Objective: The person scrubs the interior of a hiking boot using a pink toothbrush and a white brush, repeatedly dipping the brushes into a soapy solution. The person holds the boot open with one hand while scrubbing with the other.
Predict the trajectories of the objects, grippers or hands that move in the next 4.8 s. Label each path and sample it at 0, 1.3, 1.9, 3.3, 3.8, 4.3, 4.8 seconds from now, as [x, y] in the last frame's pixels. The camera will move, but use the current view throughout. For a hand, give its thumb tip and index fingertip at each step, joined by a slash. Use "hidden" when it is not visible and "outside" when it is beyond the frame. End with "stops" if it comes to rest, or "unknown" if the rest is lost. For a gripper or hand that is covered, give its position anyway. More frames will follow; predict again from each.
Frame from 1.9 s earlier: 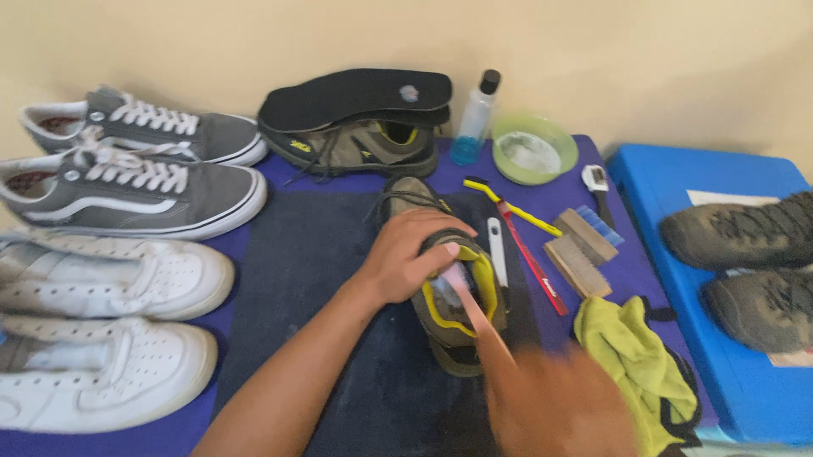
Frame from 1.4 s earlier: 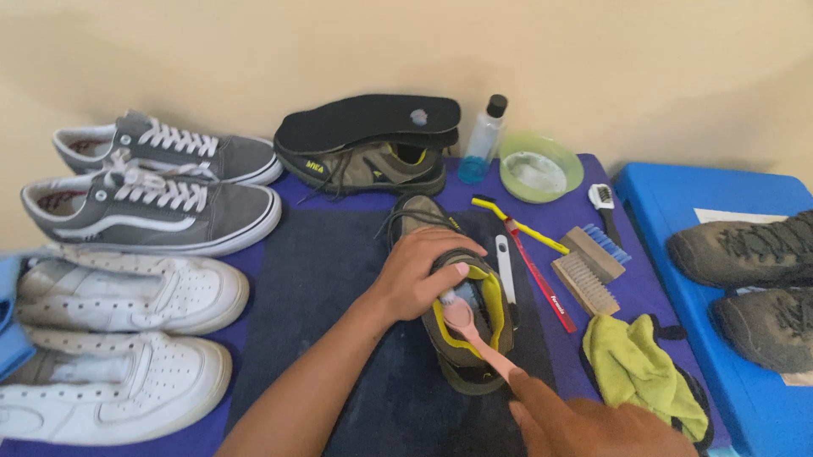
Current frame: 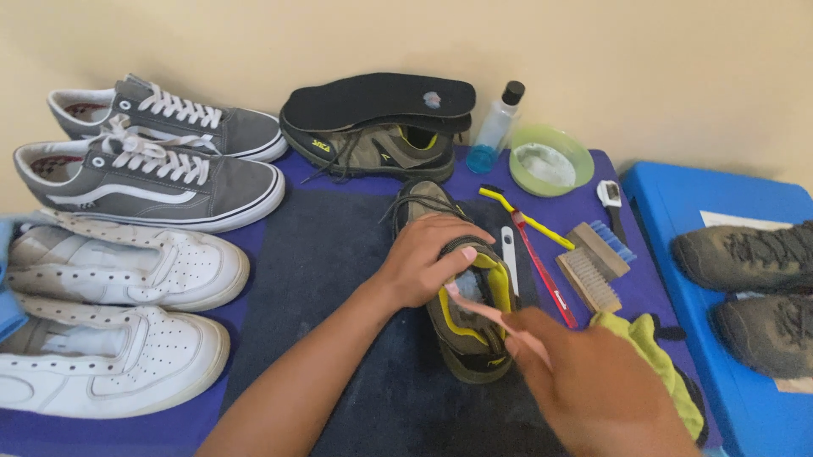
olive hiking shoe with yellow lining: [457, 279] [460, 277] [464, 277] [455, 274] [435, 340] stops
pink long-handled brush: [506, 322] [514, 304] [519, 332] [690, 300] [611, 317] [530, 310] [491, 294]
left hand: [475, 250]/[492, 242] [476, 247]/[491, 244] [476, 251]/[492, 246] [516, 226]/[508, 230] [417, 258]/[407, 280] [450, 218]/[468, 221] [453, 226]/[473, 231]
right hand: [506, 334]/[508, 325] [509, 326]/[494, 295] [525, 368]/[519, 344] [776, 408]/[748, 357] [703, 404]/[681, 357] [554, 369]/[547, 325] [514, 356]/[501, 317]

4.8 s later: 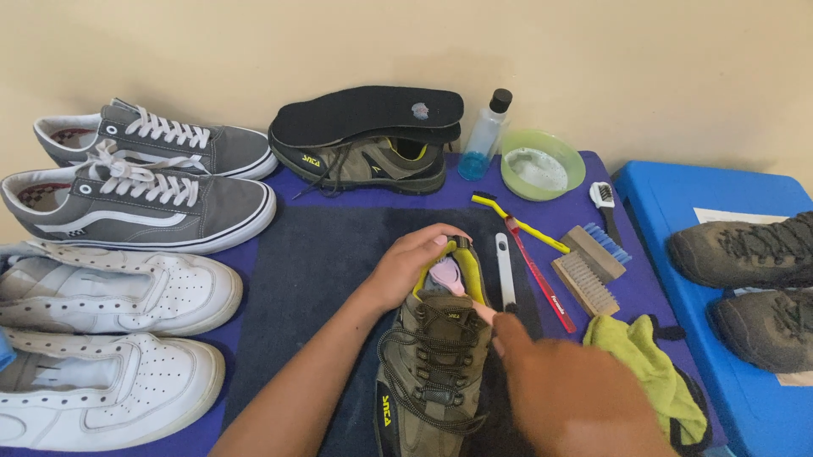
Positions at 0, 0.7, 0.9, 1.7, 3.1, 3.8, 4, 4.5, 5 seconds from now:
olive hiking shoe with yellow lining: [436, 349] [435, 350] [436, 350] [432, 346] [432, 340] [430, 342] [430, 338] stops
pink long-handled brush: [485, 312] [494, 307] [494, 300] [496, 288] [489, 305] stops
slim white brush: [506, 272] [506, 272] [506, 272] [506, 272] [548, 223] [580, 179] [575, 184] [573, 179] [588, 175]
left hand: [447, 238]/[468, 241] [437, 232]/[460, 243] [441, 237]/[462, 243] [441, 242]/[442, 241] [412, 215]/[453, 245] [413, 219]/[454, 240] [417, 219]/[454, 240] [434, 235]/[430, 236] [428, 246]/[426, 200]
right hand: [516, 367]/[500, 327] [519, 354]/[518, 309] [543, 342]/[508, 302] [500, 334]/[502, 298] [544, 225]/[562, 193] [608, 187]/[598, 179] [598, 190]/[591, 181] [596, 187]/[591, 180] [636, 184]/[609, 175]

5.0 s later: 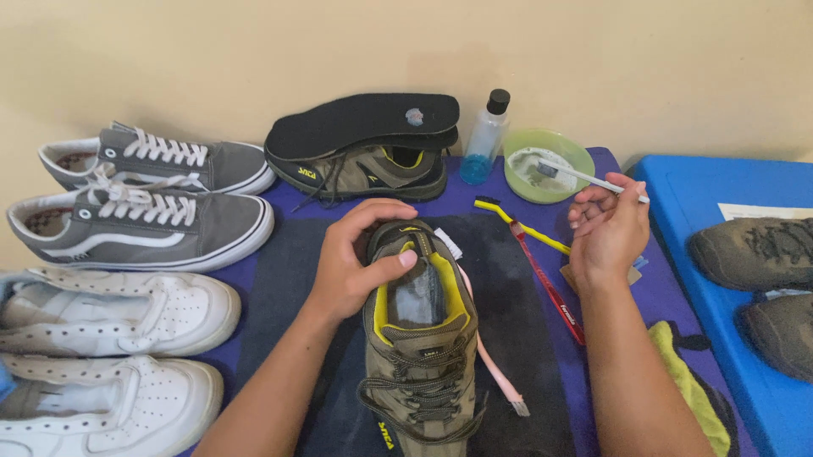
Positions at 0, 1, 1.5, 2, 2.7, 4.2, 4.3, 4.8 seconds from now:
slim white brush: [593, 180] [586, 175] [483, 282] [450, 282] [450, 287] [463, 282] [461, 283] [457, 297]
left hand: [418, 265]/[417, 216] [385, 234]/[418, 220] [393, 238]/[424, 224] [401, 231]/[427, 224] stops
right hand: [647, 188]/[618, 178] [637, 195]/[612, 179] [518, 281]/[496, 273] [455, 290]/[438, 273] [467, 284]/[457, 269] [478, 286]/[470, 282] [481, 286]/[469, 280] [451, 310]/[473, 305]

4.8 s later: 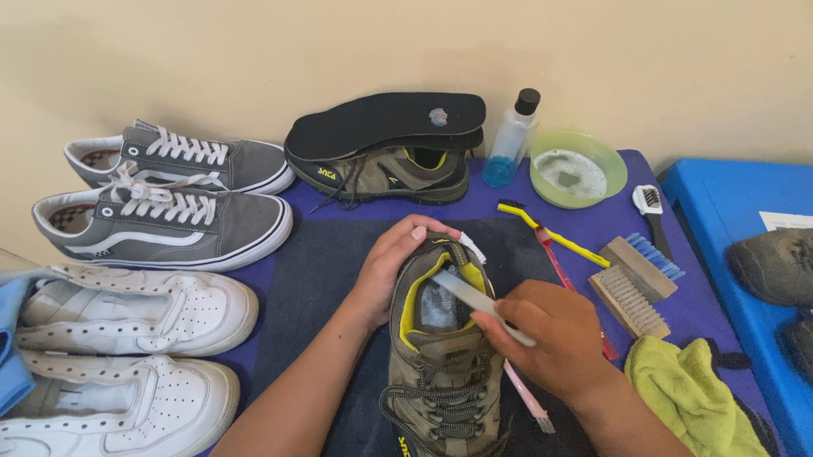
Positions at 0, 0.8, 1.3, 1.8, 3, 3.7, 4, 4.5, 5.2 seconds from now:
pink long-handled brush: [511, 369] [511, 369] [511, 369] [511, 369] [511, 369] [511, 369] [509, 351] [640, 237] [624, 249]
slim white brush: [483, 305] [466, 292] [464, 272] hidden [479, 306] [541, 314] [547, 327] stops
left hand: [424, 230]/[446, 232] [424, 229]/[447, 235] [422, 228]/[446, 235] [420, 227]/[425, 236] [424, 229]/[447, 239] stops
right hand: [476, 317]/[499, 313] [483, 313]/[484, 299] [486, 271]/[481, 273] [428, 259]/[424, 253] [508, 314]/[511, 307] [536, 336]/[555, 341] [501, 370]/[525, 365] [644, 282]/[630, 287] [633, 302]/[614, 289]

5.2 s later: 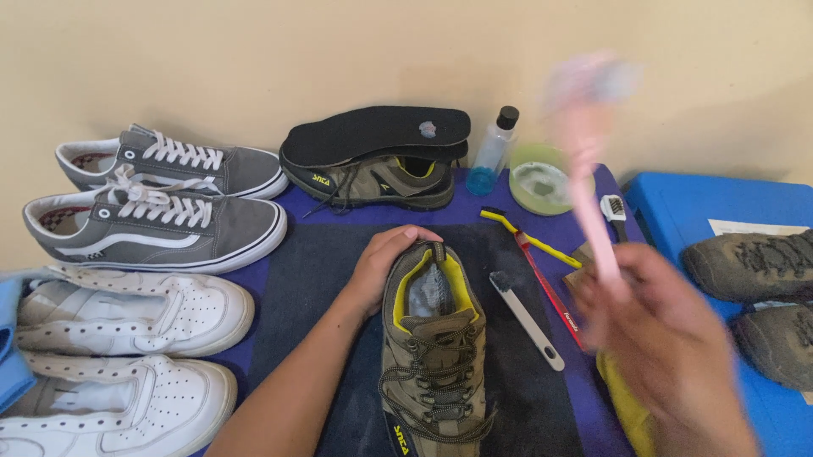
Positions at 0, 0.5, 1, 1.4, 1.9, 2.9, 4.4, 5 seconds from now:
pink long-handled brush: [591, 216] [549, 193] [558, 271] [535, 284] [509, 280] [517, 276] [612, 198] [643, 213]
right hand: [601, 290]/[585, 280] [526, 234]/[526, 221] [479, 302]/[451, 296] [471, 288]/[463, 285] [451, 294]/[454, 284] [455, 287]/[455, 284] [571, 192]/[577, 202] [634, 190]/[599, 187]

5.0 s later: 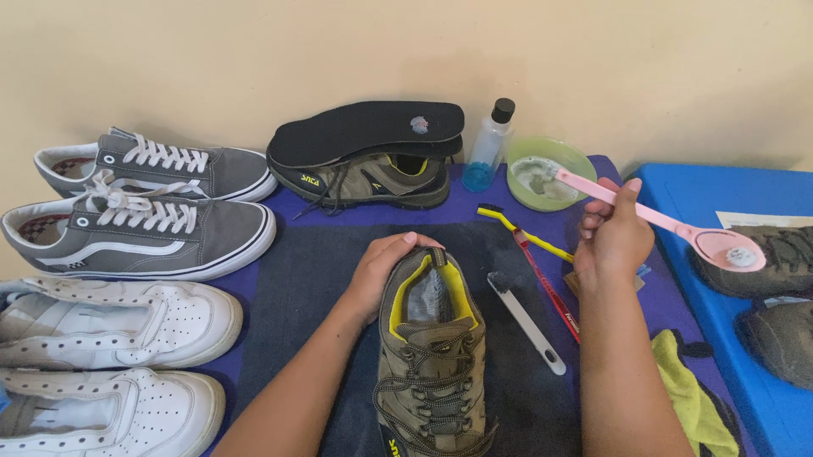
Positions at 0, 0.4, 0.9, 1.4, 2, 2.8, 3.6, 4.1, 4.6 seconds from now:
pink long-handled brush: [648, 213] [639, 209] [516, 280] [506, 288] [503, 280] [505, 284] [499, 283] [481, 267] [493, 294]
right hand: [637, 184]/[601, 182] [636, 179]/[600, 192] [438, 308]/[438, 303] [443, 303]/[437, 299] [445, 294]/[445, 297] [444, 285]/[447, 289] [441, 290]/[443, 297] [435, 303]/[444, 313] [444, 288]/[446, 290]

